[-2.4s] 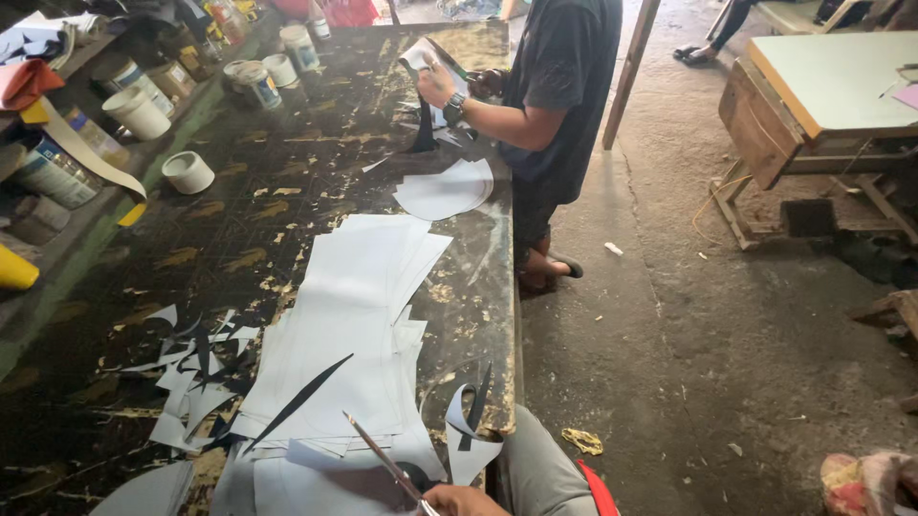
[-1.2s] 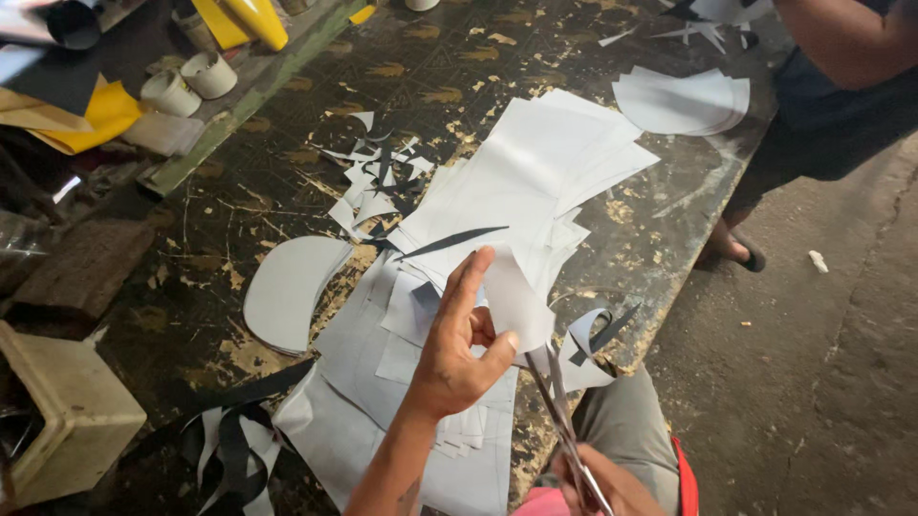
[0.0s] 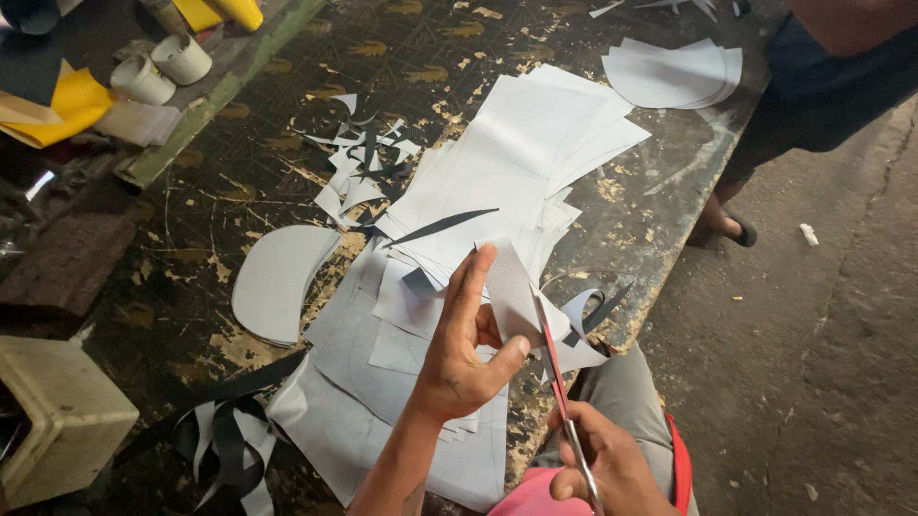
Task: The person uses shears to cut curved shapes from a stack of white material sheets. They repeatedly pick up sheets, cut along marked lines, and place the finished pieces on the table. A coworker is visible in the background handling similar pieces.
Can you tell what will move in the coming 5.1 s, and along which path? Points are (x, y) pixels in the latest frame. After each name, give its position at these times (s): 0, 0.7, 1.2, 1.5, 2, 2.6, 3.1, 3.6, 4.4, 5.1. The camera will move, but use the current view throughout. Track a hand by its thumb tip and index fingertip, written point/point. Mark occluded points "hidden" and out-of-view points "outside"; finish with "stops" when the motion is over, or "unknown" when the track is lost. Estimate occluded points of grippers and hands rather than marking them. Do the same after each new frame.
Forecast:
metal shears with red trim: (556, 380) (567, 384) (567, 384) (571, 379) (571, 366) (593, 378) (711, 397) (714, 417) (727, 440) (723, 438)
white offcut strip with black backing: (512, 294) (534, 329) (536, 330) (517, 323) outside (200, 439) (229, 411) stops
bunch of white and black scraps: (585, 327) (585, 327) (585, 327) (585, 327) (585, 327) (585, 327) (604, 314) (596, 315) (586, 306) (596, 310)
left hand: (516, 343)/(483, 248) (541, 376)/(511, 282) (541, 377)/(517, 284) (519, 365)/(483, 280) outside (223, 459)/(187, 430) (584, 347)/(614, 296) (592, 349)/(608, 276) (576, 286)/(581, 264) (580, 360)/(589, 282)
right hand: (547, 487)/(547, 426) (550, 470)/(555, 417) (546, 463)/(555, 421) (554, 452)/(559, 419) (565, 445)/(566, 414) (581, 448)/(584, 416) (671, 446)/(681, 431) (675, 462)/(692, 448) (685, 472)/(702, 462) (684, 476)/(698, 465)

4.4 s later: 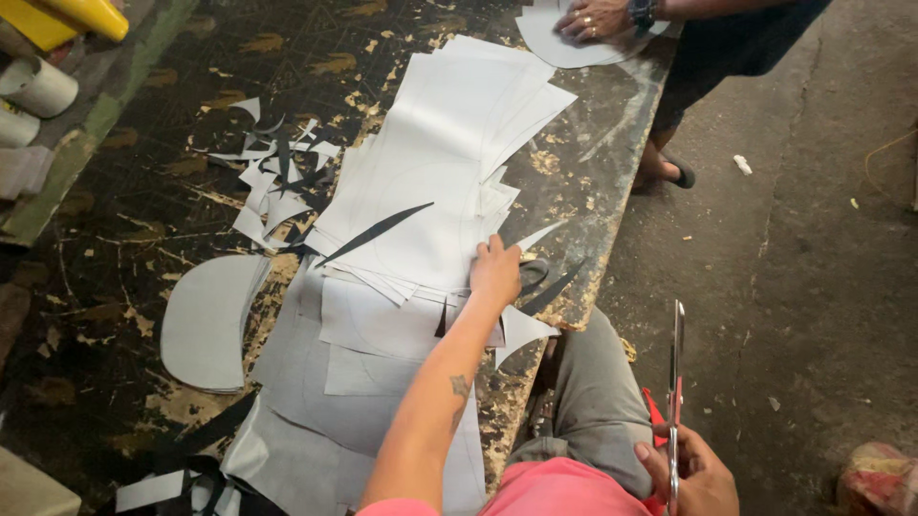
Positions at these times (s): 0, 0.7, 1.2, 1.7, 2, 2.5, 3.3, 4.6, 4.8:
metal shears with red trim: (674, 409) (670, 408) (665, 408) (668, 405) (667, 401) (660, 400) (657, 395) (650, 402) (647, 422)
bunch of white and black scraps: (528, 294) (537, 300) (550, 317) (549, 312) (483, 212) (346, 247) (248, 119) stops
long thin black-and-white sliver: (374, 232) (374, 232) (374, 232) (374, 232) (374, 232) (405, 229) (143, 34) stops
left hand: (514, 275)/(517, 251) (527, 353)/(525, 272) (536, 349)/(542, 321) (537, 325)/(544, 312) (474, 242)/(472, 219) (373, 268)/(358, 254) (450, 256)/(430, 211) (462, 223)/(439, 202) (452, 213)/(448, 202)
right hand: (639, 449)/(655, 433) (639, 454)/(651, 437) (636, 458)/(650, 437) (638, 456)/(652, 437) (635, 452)/(649, 434) (630, 445)/(648, 430) (630, 444)/(648, 429) (621, 448)/(637, 427) (618, 441)/(634, 420)

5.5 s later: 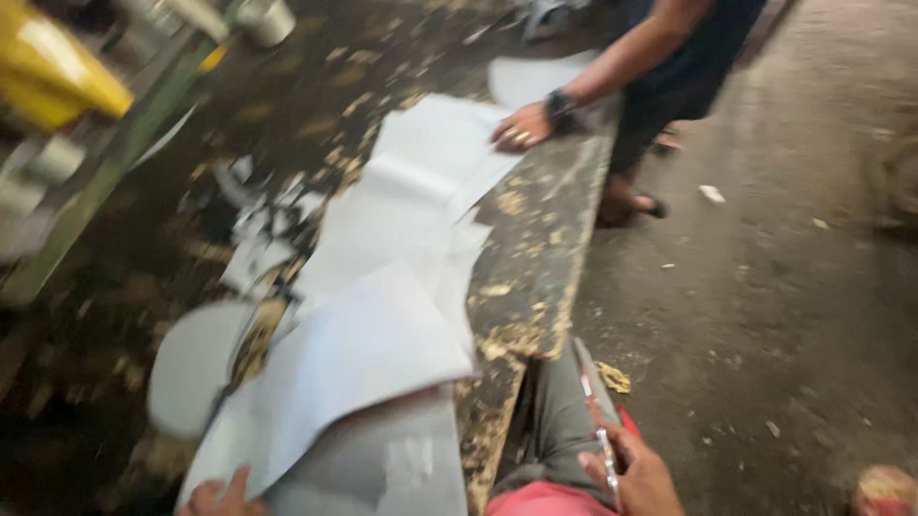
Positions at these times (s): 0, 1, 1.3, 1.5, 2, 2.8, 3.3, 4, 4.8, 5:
metal shears with red trim: (602, 437) (621, 447) (600, 425) (595, 413) (588, 398) (561, 420) (557, 414) stops
white sheet with marked curves: (344, 365) (322, 429) (323, 411) (329, 397) (350, 395) (399, 350) (405, 356) (407, 356) (415, 358) (425, 350)
left hand: (273, 432)/(259, 427) (375, 455)/(369, 455) (393, 424)/(394, 409) (429, 398)/(437, 389) (449, 373)/(450, 356) (490, 344)/(494, 332) (505, 350)/(514, 345) (505, 356)/(512, 345) (500, 354)/(499, 335) (519, 371)/(521, 364)
right hand: (586, 463)/(598, 437) (600, 475)/(611, 448) (584, 459)/(598, 436) (578, 465)/(595, 434) (570, 458)/(580, 410) (557, 498)/(552, 427) (550, 496)/(550, 427) (552, 494)/(552, 432) (539, 484)/(547, 443) (538, 486)/(546, 432)

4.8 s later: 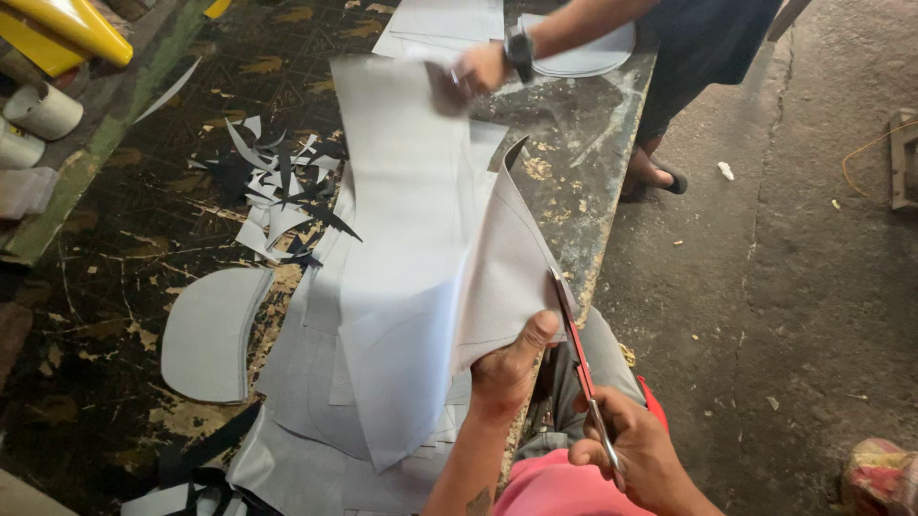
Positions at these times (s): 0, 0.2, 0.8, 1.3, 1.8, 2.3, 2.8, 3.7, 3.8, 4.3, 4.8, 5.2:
metal shears with red trim: (585, 380) (590, 377) (591, 366) (592, 366) (593, 364) (590, 365) (576, 367) (571, 358) (575, 355) (590, 363) (580, 361) (576, 360)
white sheet with marked curves: (459, 315) (467, 309) (468, 313) (467, 315) (476, 322) (474, 323) (469, 316) (472, 273) (480, 265) (503, 280) (492, 264) (481, 253)
left hand: (547, 316)/(543, 298) (562, 335)/(561, 329) (561, 355)/(560, 347) (547, 372)/(541, 383) (549, 391)/(539, 392) (523, 391)/(521, 373) (432, 379)/(467, 335) (443, 326)/(431, 281) (451, 328)/(439, 282) (488, 350)/(483, 309) (464, 336)/(449, 280) (448, 328)/(438, 265)
right hand: (566, 452)/(573, 413) (571, 451)/(574, 401) (571, 448)/(577, 399) (568, 451)/(578, 399) (571, 448)/(579, 392) (568, 454)/(581, 401) (583, 410)/(580, 397) (576, 409)/(571, 389) (573, 417)/(571, 385) (593, 445)/(568, 368) (566, 448)/(568, 376) (561, 456)/(569, 382)

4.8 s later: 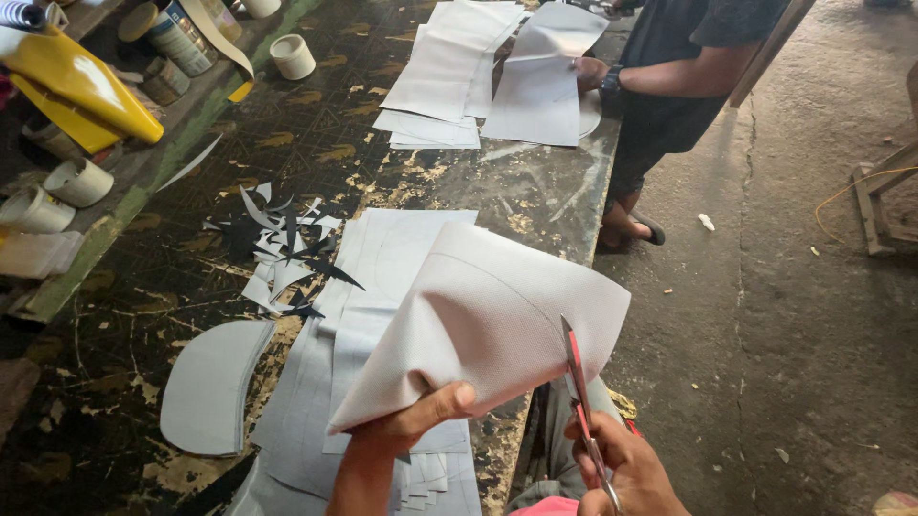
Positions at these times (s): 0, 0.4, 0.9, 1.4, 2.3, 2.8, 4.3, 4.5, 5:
metal shears with red trim: (582, 416) (579, 414) (582, 423) (584, 418) (579, 425) (580, 422) (582, 424) (580, 424) (573, 436)
white sheet with marked curves: (488, 322) (477, 312) (475, 317) (494, 344) (488, 371) (460, 363) (477, 352) (470, 353) (453, 351)
left hand: (461, 392)/(449, 338) (446, 384)/(439, 325) (439, 386)/(437, 324) (456, 408)/(455, 367) (452, 428)/(454, 382) (401, 395)/(416, 349) (423, 406)/(428, 347) (416, 406)/(421, 342) (393, 405)/(399, 346)
right hand: (572, 508)/(572, 432) outside/(574, 438) outside/(576, 456) outside/(570, 438) outside/(566, 450) outside/(574, 455) outside/(571, 448) outside/(571, 452) outside/(570, 462)

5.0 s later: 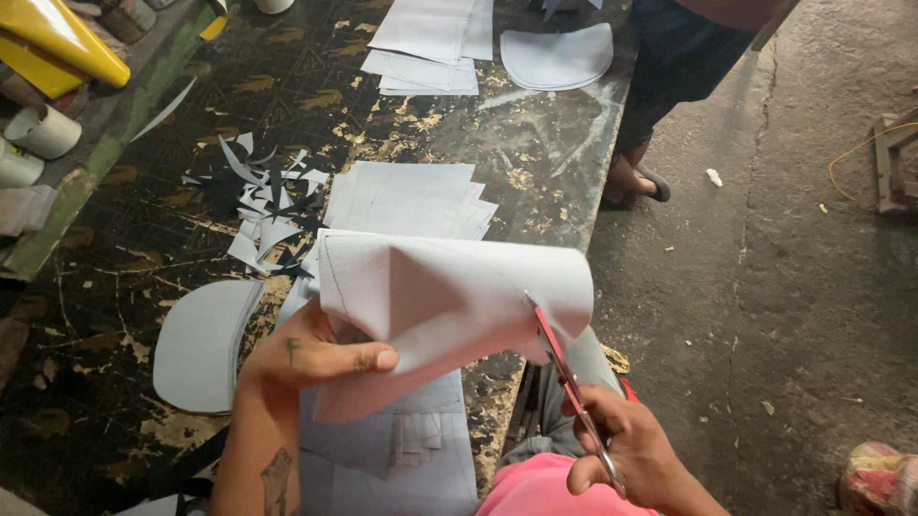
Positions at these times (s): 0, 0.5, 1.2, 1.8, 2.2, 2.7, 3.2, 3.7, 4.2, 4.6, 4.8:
metal shears with red trim: (571, 390) (568, 399) (558, 403) (559, 409) (559, 415) (560, 411) (562, 415) (564, 414) (563, 416) stops
white sheet with marked curves: (452, 304) (443, 317) (472, 334) (481, 316) (479, 317) (512, 343) (500, 349) (513, 365) (519, 376) (517, 381) (513, 389)
left hand: (389, 358)/(395, 298) (378, 369)/(387, 298) (418, 349)/(420, 271) (414, 345)/(431, 272) (418, 351)/(444, 272) (447, 367)/(480, 292) (445, 374)/(488, 303) (471, 376)/(506, 332) (481, 389)/(505, 347) (479, 393)/(508, 351) (474, 397)/(498, 356)
right hand: (566, 489)/(566, 415) (565, 492)/(568, 424) (579, 498)/(548, 412) (564, 512)/(558, 435) (570, 511)/(559, 438) outside/(562, 441) (575, 512)/(566, 439) outside/(565, 435) outside/(567, 442) outside/(564, 443) outside/(556, 444)

